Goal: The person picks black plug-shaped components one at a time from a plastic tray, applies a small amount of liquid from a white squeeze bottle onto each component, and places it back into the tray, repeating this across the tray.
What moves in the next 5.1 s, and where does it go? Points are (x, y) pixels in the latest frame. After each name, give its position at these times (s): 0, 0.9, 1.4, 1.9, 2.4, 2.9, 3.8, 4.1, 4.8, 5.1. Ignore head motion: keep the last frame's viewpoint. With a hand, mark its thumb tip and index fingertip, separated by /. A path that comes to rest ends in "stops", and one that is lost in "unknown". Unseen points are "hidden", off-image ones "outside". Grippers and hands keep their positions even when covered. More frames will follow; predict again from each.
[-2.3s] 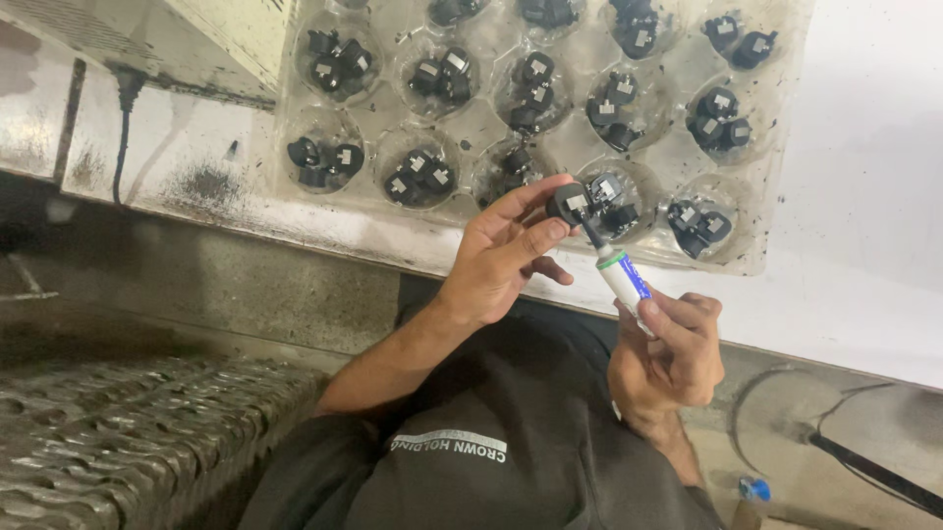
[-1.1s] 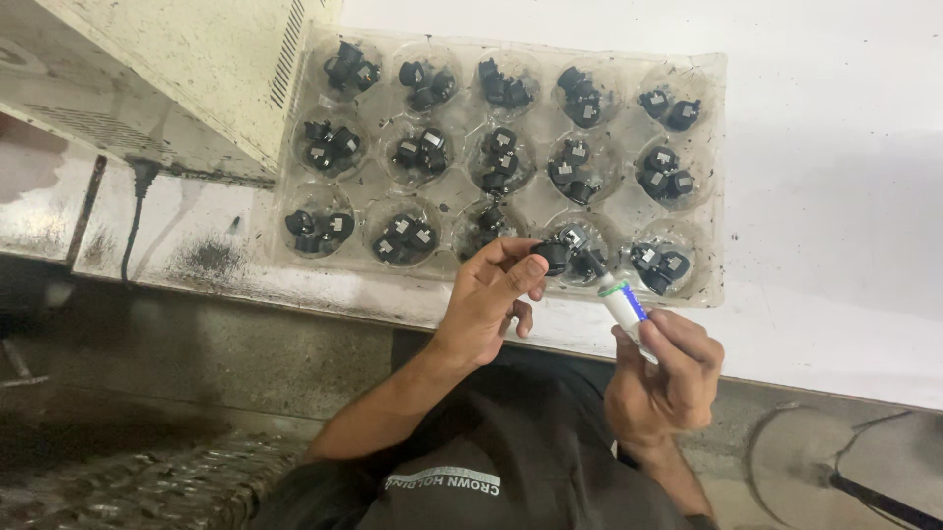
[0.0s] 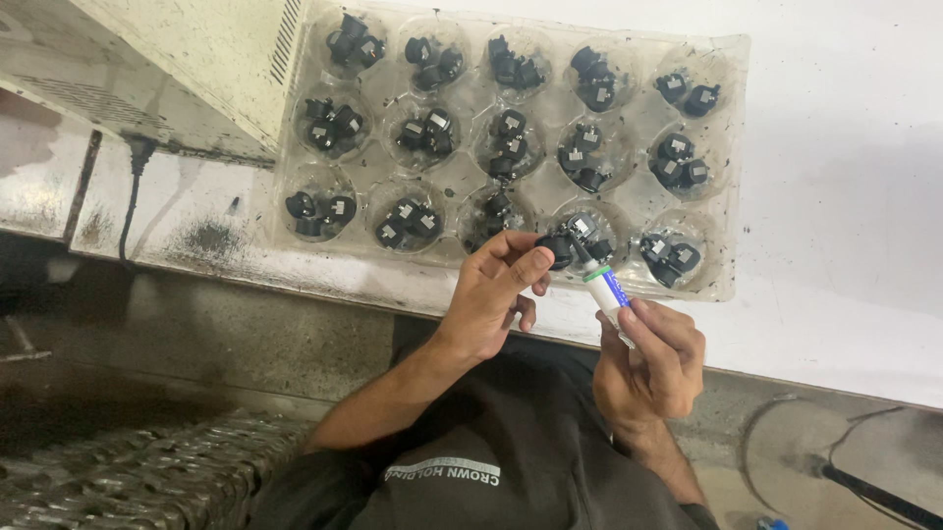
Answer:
white squeeze tube with black nozzle: (609, 294) (624, 299) (668, 302) (748, 328) (762, 324) (768, 328) (712, 267) (688, 298) (649, 300) (649, 307)
black plug-shaped component: (553, 252) (572, 252) (608, 208) (718, 68) (722, 67) stops
black plug-shaped component: (672, 85) (672, 85) (672, 85) hidden hidden hidden (650, 332) (579, 230) (586, 232) (588, 235)
left hand: (541, 256)/(545, 250) (556, 253)/(561, 245) (590, 203)/(596, 206) (712, 72)/(705, 72) (718, 77)/(701, 77) (681, 84)/(681, 73) (643, 362)/(654, 315) (573, 254)/(575, 215) (580, 260)/(585, 209) (580, 261)/(585, 214)
right hand: (604, 313)/(623, 314) (620, 318)/(641, 319) (667, 326)/(692, 317) (742, 352)/(773, 349) (759, 352)/(787, 347) (766, 356)/(793, 349) (715, 298)/(741, 290) (685, 319)/(718, 319) (644, 321)/(669, 324) (643, 325)/(669, 330)

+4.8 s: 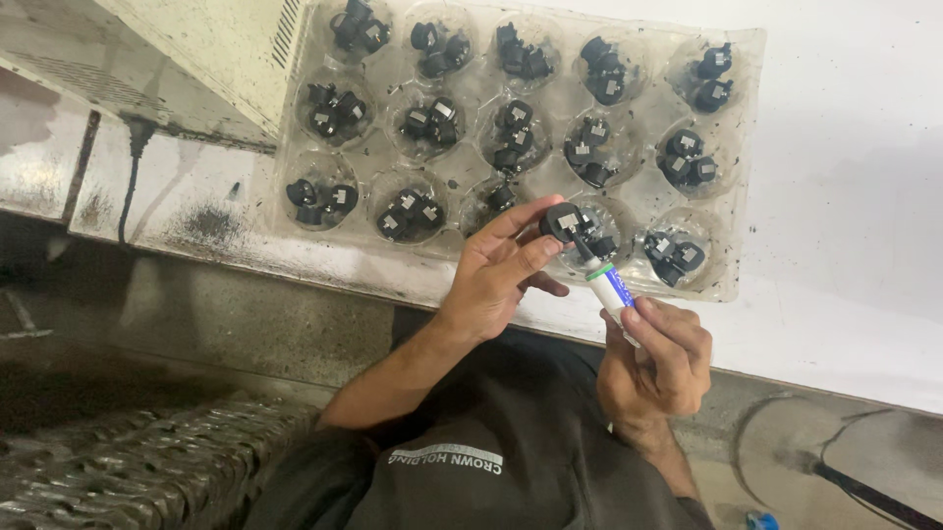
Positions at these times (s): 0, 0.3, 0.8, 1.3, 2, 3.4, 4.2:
white squeeze tube with black nozzle: (613, 291) (613, 298) (619, 302) (624, 293) (625, 290) (695, 304) (802, 334)
black plug-shaped component: (561, 222) (563, 225) (573, 245) (573, 248) (576, 247) (631, 177) (705, 69)
left hand: (547, 249)/(556, 199) (547, 250)/(556, 203) (556, 255)/(567, 227) (558, 254)/(554, 243) (562, 256)/(556, 244) (614, 189)/(606, 169) (690, 84)/(675, 66)
right hand: (609, 312)/(629, 315) (608, 316)/(629, 321) (612, 320)/(634, 327) (618, 313)/(638, 320) (621, 312)/(640, 315) (685, 326)/(710, 323) (794, 359)/(813, 358)

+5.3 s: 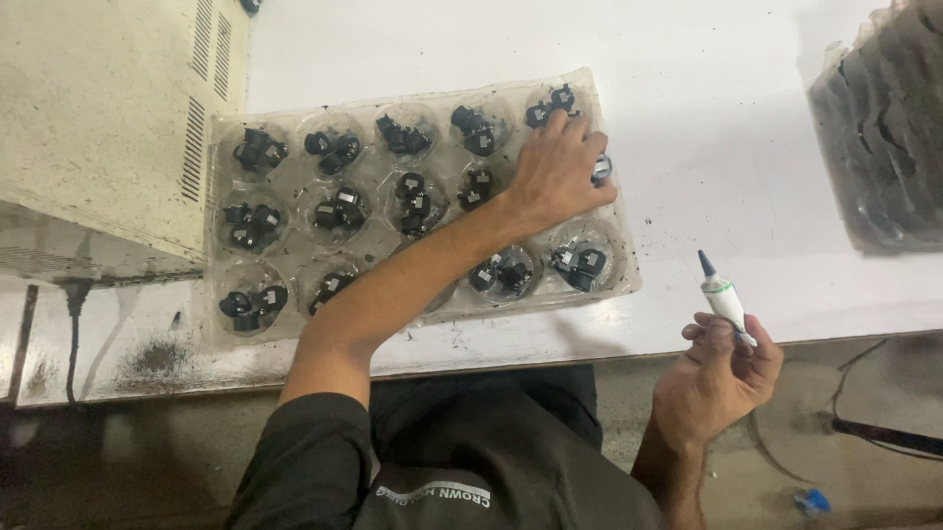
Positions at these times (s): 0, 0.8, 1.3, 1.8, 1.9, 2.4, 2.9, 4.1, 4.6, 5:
white squeeze tube with black nozzle: (723, 300) (611, 289) (551, 304) (543, 300) (543, 300) (546, 305) (543, 296) (551, 286) (537, 285) (536, 284)
black plug-shaped component: (600, 169) (494, 235) (483, 248) (484, 251) (484, 251) (484, 250) (488, 266) stops
left hand: (601, 185)/(591, 158) (477, 258)/(486, 218) (476, 272)/(474, 229) (477, 277)/(475, 233) (477, 277)/(475, 233) (476, 274)/(476, 232) (476, 274)/(484, 257) (467, 269)/(474, 262) (477, 275)/(479, 260) (476, 274)/(479, 258)
right hand: (725, 325)/(744, 317) (616, 310)/(634, 301) (556, 320)/(573, 315) (549, 317)/(565, 313) (549, 318)/(565, 314) (553, 321)/(567, 318) (556, 315)/(571, 308) (554, 302)/(568, 295) (543, 303)/(552, 296) (544, 305)/(551, 298)

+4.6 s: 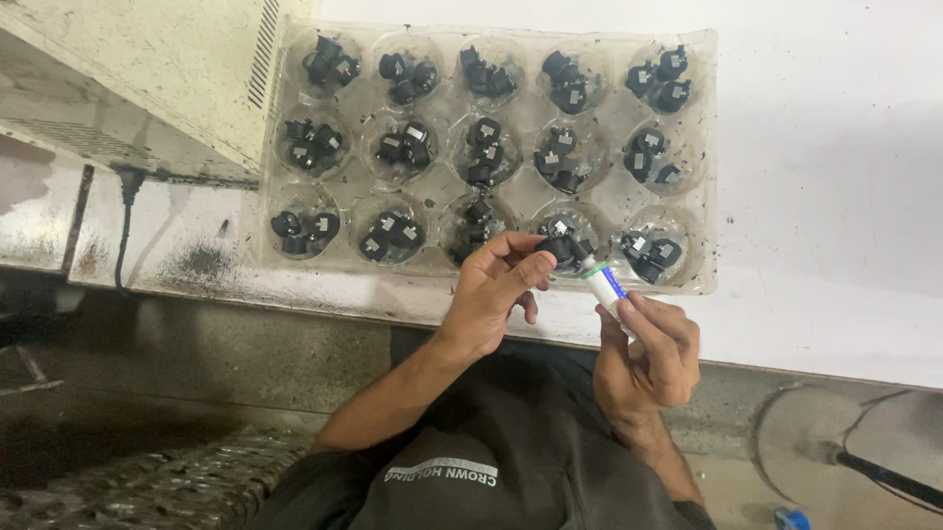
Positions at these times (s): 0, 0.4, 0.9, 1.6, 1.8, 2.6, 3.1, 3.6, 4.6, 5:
white squeeze tube with black nozzle: (606, 289) (604, 286) (602, 286) (597, 290) (598, 294) (641, 303) (648, 304) (695, 326) (745, 343) (740, 335)
black plug-shaped component: (554, 252) (553, 251) (550, 250) (549, 252) (548, 254) (514, 282) (526, 289) (646, 163) (672, 176) (672, 176)
left hand: (541, 262)/(544, 245) (541, 261)/(544, 243) (541, 260)/(543, 243) (536, 260)/(542, 247) (533, 260)/(542, 248) (476, 261)/(528, 272) (489, 277)/(540, 279) (657, 179)/(645, 151) (650, 144)/(658, 140) (648, 147)/(646, 143)
right hand: (606, 307)/(622, 306) (606, 309)/(620, 307) (603, 310)/(617, 305) (598, 313)/(613, 307) (598, 315)/(614, 311) (640, 322)/(656, 320) (649, 324)/(663, 322) (689, 347)/(712, 347) (741, 367)/(765, 364) (734, 357)/(760, 356)

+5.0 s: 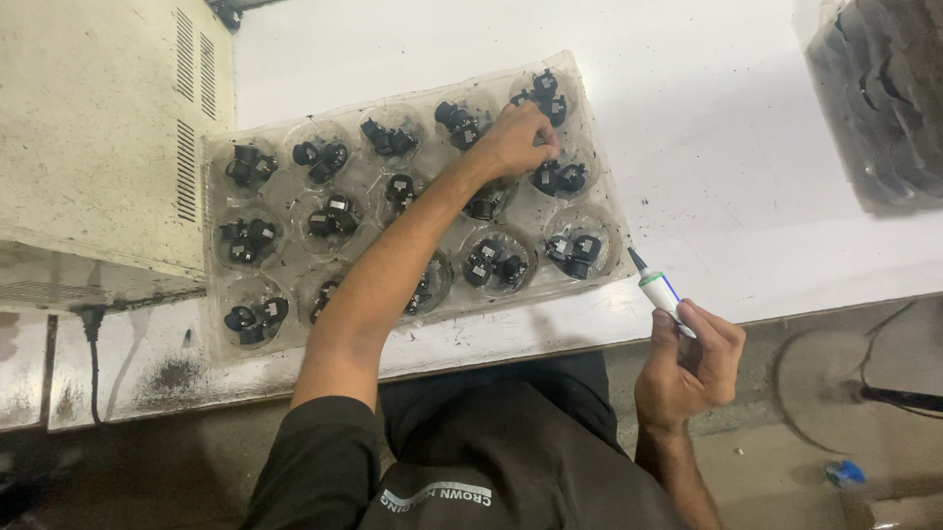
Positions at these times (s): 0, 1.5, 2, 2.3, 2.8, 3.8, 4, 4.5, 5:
white squeeze tube with black nozzle: (662, 294) (583, 260) (584, 262) (586, 265) (584, 267) (612, 272) (634, 277) (654, 282) (659, 282)
black plug-shaped component: (542, 140) (476, 283) (477, 287) (473, 288) (487, 274) (517, 244) (531, 176) (562, 148) (557, 145)
left hand: (550, 155)/(548, 152) (481, 288)/(499, 269) (484, 291)/(495, 273) (471, 275)/(490, 271) (498, 296)/(500, 256) (523, 262)/(524, 231) (550, 181)/(547, 156) (543, 157)/(558, 148) (558, 161)/(541, 162)
right hand: (665, 316)/(683, 308) (597, 276)/(607, 259) (596, 278)/(606, 262) (599, 280)/(608, 265) (597, 282)/(606, 267) (624, 287)/(634, 272) (643, 293)/(654, 279) (666, 298)/(676, 284) (671, 301)/(681, 287)

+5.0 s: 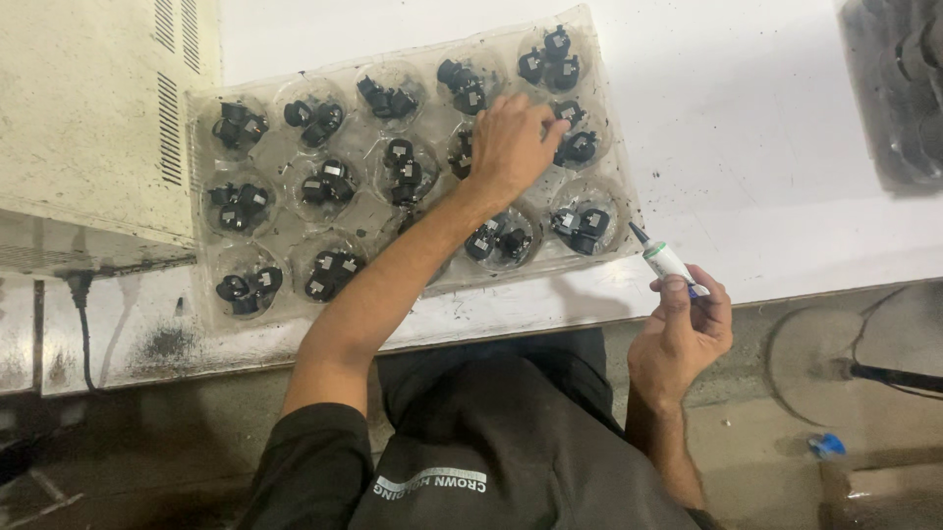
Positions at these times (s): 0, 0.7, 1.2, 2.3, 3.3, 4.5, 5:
white squeeze tube with black nozzle: (666, 264) (644, 258) (588, 248) (665, 251) (739, 262) (726, 264) (727, 259)
black plug-shaped component: (557, 150) (477, 191) (442, 214) (533, 158) (558, 154) (550, 145) (550, 145)
left hand: (566, 131)/(548, 131) (478, 222)/(476, 170) (436, 242)/(442, 194) (537, 171)/(540, 144) (577, 156)/(586, 149) (589, 221)/(587, 213) (572, 236)/(586, 230)
right hand: (677, 284)/(689, 269) (655, 275)/(667, 257) (600, 269)/(608, 251) (672, 271)/(684, 255) (743, 285)/(759, 274) (732, 287)/(750, 273) (734, 283)/(752, 269)

